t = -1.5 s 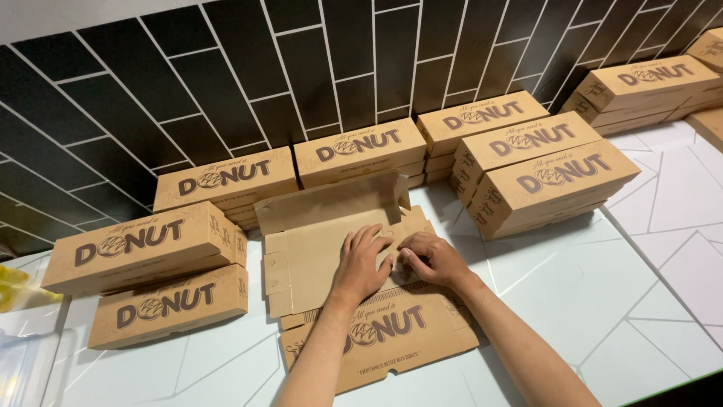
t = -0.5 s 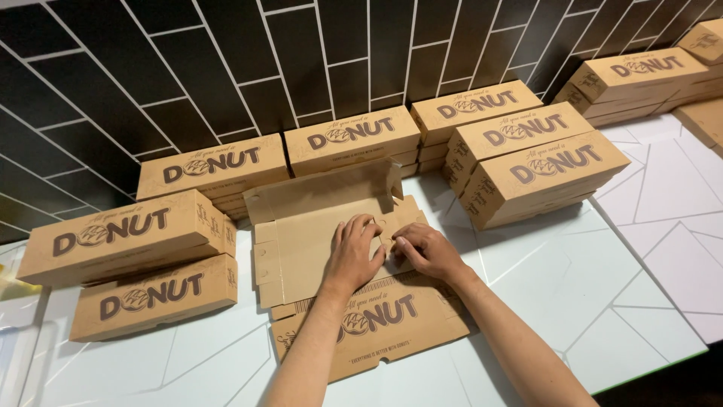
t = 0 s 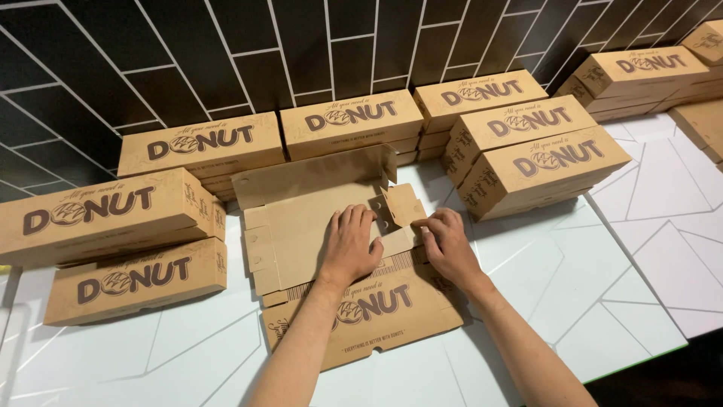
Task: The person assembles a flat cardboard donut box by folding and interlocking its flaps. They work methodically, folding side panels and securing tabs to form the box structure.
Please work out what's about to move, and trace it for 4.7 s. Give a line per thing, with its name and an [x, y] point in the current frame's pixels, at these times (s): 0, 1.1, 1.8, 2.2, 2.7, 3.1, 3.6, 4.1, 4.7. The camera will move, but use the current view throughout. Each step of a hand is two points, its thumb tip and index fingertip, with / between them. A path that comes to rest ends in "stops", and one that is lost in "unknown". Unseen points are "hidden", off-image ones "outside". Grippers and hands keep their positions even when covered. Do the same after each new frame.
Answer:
unfolded cardboard donut box: [316, 220] [318, 215] [321, 215] [320, 216] [320, 216] [312, 227] [342, 271] [338, 267] [331, 262]
left hand: [377, 243]/[373, 220] [389, 244]/[380, 222] [385, 244]/[380, 223] [388, 244]/[380, 222] [382, 241]/[380, 223] [377, 250]/[375, 235] [279, 231]/[243, 215] [270, 236]/[273, 217] [271, 238]/[270, 207]
right hand: [425, 230]/[415, 225] [401, 235]/[410, 221] [392, 244]/[395, 209] [393, 240]/[396, 207] [392, 233]/[398, 211] [403, 229]/[409, 230] [441, 293]/[436, 287] [337, 268]/[332, 244] [272, 230]/[272, 217]

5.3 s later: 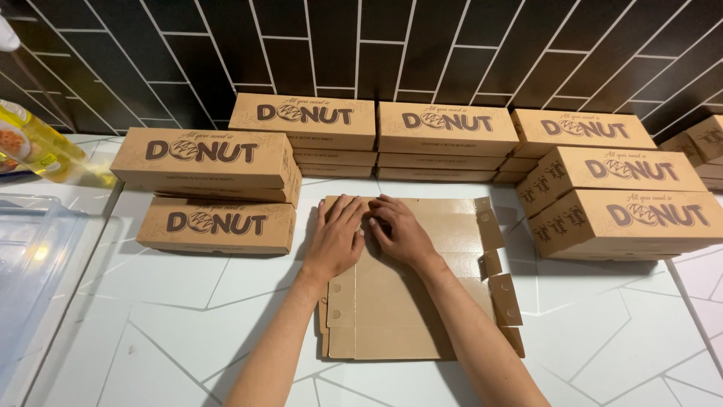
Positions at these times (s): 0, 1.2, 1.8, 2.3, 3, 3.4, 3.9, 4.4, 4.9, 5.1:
right hand: [368, 223]/[367, 215] [369, 224]/[370, 193] [368, 226]/[367, 209] [370, 229]/[365, 213] [372, 227]/[368, 206] [371, 226]/[369, 217] [371, 227]/[367, 215] [372, 229]/[370, 218] [372, 227]/[369, 220] [372, 229]/[368, 200]

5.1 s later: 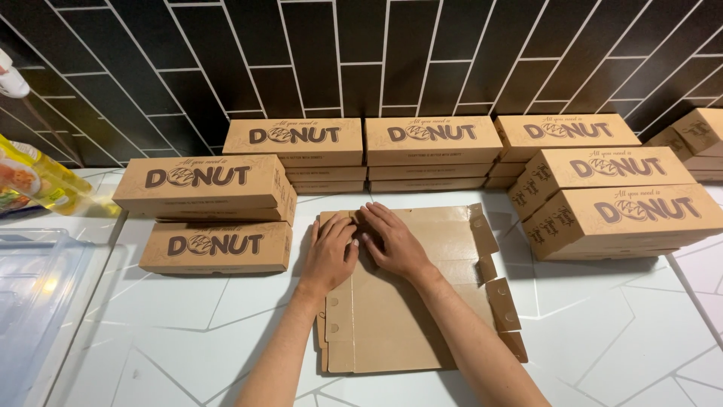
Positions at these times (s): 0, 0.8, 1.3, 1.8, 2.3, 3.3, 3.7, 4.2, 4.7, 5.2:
left hand: [357, 243]/[357, 229] [352, 242]/[354, 235] [355, 236]/[349, 221] [375, 264]/[364, 241] [362, 261]/[362, 237] [355, 261]/[365, 238] [353, 261]/[363, 252] [354, 262]/[362, 257] [354, 261]/[360, 260] [360, 259]/[365, 255]
right hand: [364, 239]/[359, 211] [362, 246]/[353, 222] [369, 235]/[367, 229] [375, 222]/[372, 216] [369, 264]/[365, 236] [367, 269]/[373, 271] stops

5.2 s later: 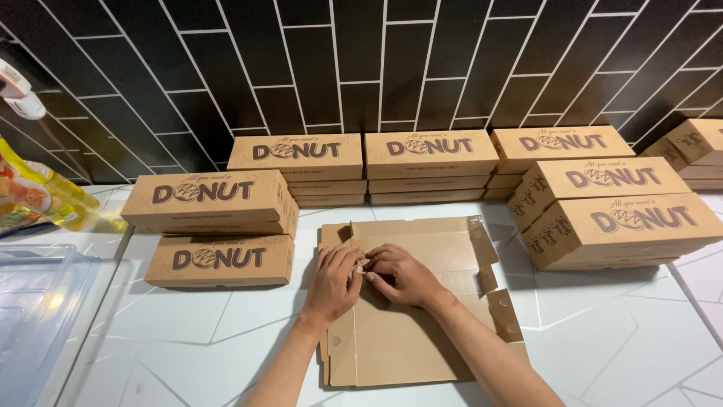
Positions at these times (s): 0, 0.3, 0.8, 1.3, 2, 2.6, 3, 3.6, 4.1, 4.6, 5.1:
left hand: [359, 268]/[364, 263] [362, 268]/[361, 271] [361, 266]/[361, 266] [360, 265]/[361, 263] [361, 267]/[357, 277] [360, 265]/[357, 275] [359, 265]/[357, 272] [360, 265]/[356, 272] [359, 265]/[361, 263] [358, 264]/[358, 267] [358, 266]/[355, 275]
right hand: [367, 277]/[368, 275] [365, 279]/[361, 260] [365, 277]/[362, 263] [366, 275]/[367, 271] [370, 269]/[364, 260] [368, 274]/[368, 267] [367, 276]/[371, 272] [369, 270]/[364, 262] [368, 275]/[367, 271] [365, 272]/[364, 267] [369, 266]/[365, 256]

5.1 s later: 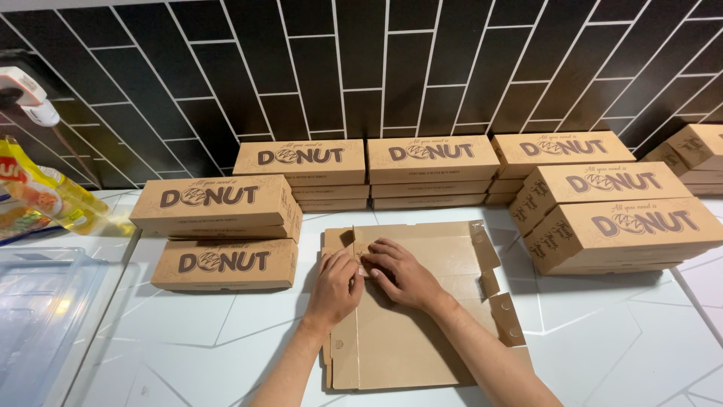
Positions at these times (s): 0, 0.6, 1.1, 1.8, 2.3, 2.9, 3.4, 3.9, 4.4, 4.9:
unfolded cardboard donut box: [415, 298] [416, 300] [417, 295] [419, 263] stops
left hand: [360, 271]/[357, 280] [369, 269]/[357, 259] [354, 264]/[350, 267] [360, 268]/[358, 239] [366, 275]/[367, 257] stops
right hand: [371, 271]/[367, 261] [386, 284]/[383, 273] [385, 318]/[389, 295] [383, 292]/[386, 260] [380, 287]/[371, 255] [383, 284]/[369, 263] [382, 288]/[370, 254] [382, 293]/[368, 262] [379, 283]/[376, 274] [380, 283]/[370, 265]

